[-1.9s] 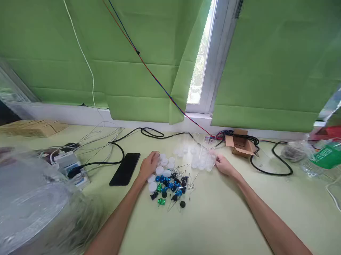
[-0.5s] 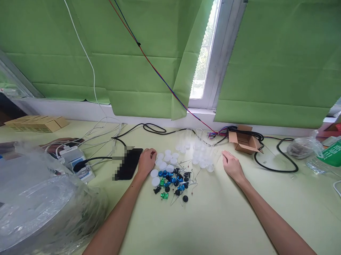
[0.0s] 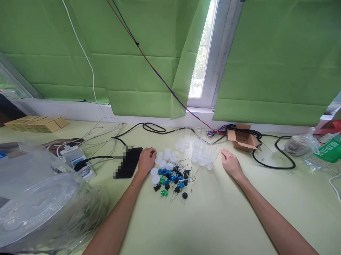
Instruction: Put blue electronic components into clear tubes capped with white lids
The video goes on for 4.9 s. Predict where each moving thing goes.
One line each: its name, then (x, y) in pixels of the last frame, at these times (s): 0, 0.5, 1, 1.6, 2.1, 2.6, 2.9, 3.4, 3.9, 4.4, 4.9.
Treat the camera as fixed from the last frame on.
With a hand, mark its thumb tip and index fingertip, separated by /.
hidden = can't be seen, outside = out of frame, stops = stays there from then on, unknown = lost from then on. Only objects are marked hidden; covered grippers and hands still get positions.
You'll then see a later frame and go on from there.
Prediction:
pile of blue, black and green components: (172, 181) (172, 181) (174, 177) (182, 173) (184, 169) (182, 165) (185, 166) stops
left hand: (155, 152)/(157, 154) (156, 150)/(157, 153) (187, 206)/(174, 192) (191, 182)/(180, 174) (193, 175)/(182, 170) (186, 173)/(179, 176) (185, 167)/(182, 171) (184, 172)/(183, 170) (183, 171)/(182, 172) (183, 170)/(184, 171) (183, 167)/(186, 166)
right hand: (223, 155)/(218, 151) (223, 155)/(218, 151) (223, 155)/(218, 151) (222, 155)/(217, 152) (229, 157)/(229, 161) (191, 172)/(191, 173) (192, 170)/(190, 173) (191, 169)/(189, 169) (190, 171)/(187, 170) stops

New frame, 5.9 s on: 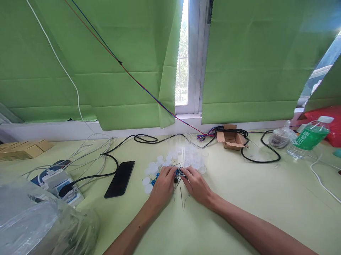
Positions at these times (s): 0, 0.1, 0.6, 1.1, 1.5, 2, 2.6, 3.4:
left hand: (173, 174)/(180, 170) (169, 170)/(174, 166) (163, 174)/(166, 170) (166, 174)/(168, 170) (166, 172)/(167, 171) (164, 170)/(166, 172) (173, 184)/(175, 184) (172, 183)/(176, 183)
right hand: (183, 176)/(179, 170) (182, 179)/(179, 177) (176, 197)/(179, 201) (180, 184)/(176, 186) (174, 200)/(173, 193) (177, 195)/(175, 192) (179, 187)/(177, 191) (179, 189)/(177, 194)

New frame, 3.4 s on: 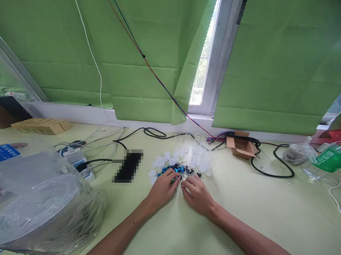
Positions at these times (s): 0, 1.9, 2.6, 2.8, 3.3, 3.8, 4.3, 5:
left hand: (178, 178)/(182, 179) (182, 183)/(184, 185) (179, 179)/(182, 179) (174, 173)/(177, 172) (172, 171)/(175, 168) (171, 180)/(175, 178) (178, 180)/(179, 169) (172, 169)/(173, 165)

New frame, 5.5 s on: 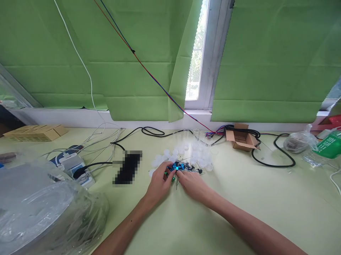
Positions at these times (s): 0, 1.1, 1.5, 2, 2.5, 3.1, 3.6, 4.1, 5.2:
left hand: (174, 170)/(175, 165) (175, 170)/(174, 165) (173, 167)/(171, 160) (173, 166)/(171, 161) (174, 168)/(173, 162) (175, 169)/(175, 164) (175, 169)/(174, 163) (169, 163)/(169, 159) (171, 165)/(170, 160)
right hand: (182, 179)/(179, 179) (184, 177)/(181, 179) (183, 172)/(183, 176) (180, 176)/(179, 174) (180, 177)/(182, 173) (180, 177)/(181, 172) (183, 171)/(185, 176) (183, 175)/(185, 181) (170, 186)/(169, 184)

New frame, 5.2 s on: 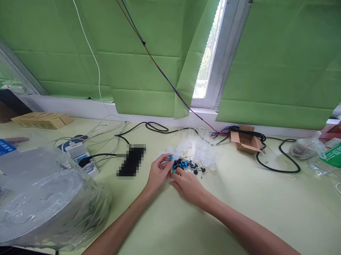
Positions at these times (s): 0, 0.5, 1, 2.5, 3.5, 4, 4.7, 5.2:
blue electronic component: (171, 158) (170, 158) (181, 167) (184, 177) stops
left hand: (176, 161)/(174, 156) (174, 161)/(173, 156) (185, 170)/(184, 165) (187, 170)/(188, 178) stops
right hand: (173, 181)/(173, 180) (173, 179)/(172, 183) (191, 167)/(190, 171) (187, 172)/(186, 175) (187, 172)/(185, 175) stops

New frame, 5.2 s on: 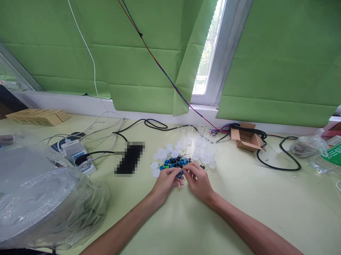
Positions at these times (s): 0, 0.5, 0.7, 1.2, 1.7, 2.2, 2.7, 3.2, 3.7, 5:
blue electronic component: (180, 175) (180, 175) (180, 175) (180, 174) (175, 166) (172, 166) (173, 167) (174, 168) (174, 166) (181, 171)
left hand: (184, 167)/(185, 174) (184, 167)/(185, 175) (184, 166)/(185, 176) (183, 166)/(183, 177) (178, 161)/(178, 170) (175, 160)/(175, 169) (176, 160)/(177, 168) (177, 161)/(178, 170) (177, 160)/(177, 168) (184, 165)/(185, 171)
right hand: (185, 171)/(182, 173) (185, 172)/(181, 173) (185, 173)/(180, 174) (185, 173)/(180, 173) (191, 166)/(187, 166) (188, 172)/(185, 174) (185, 174)/(184, 175) (186, 172)/(186, 175) (187, 171)/(186, 174) (189, 160)/(194, 156)

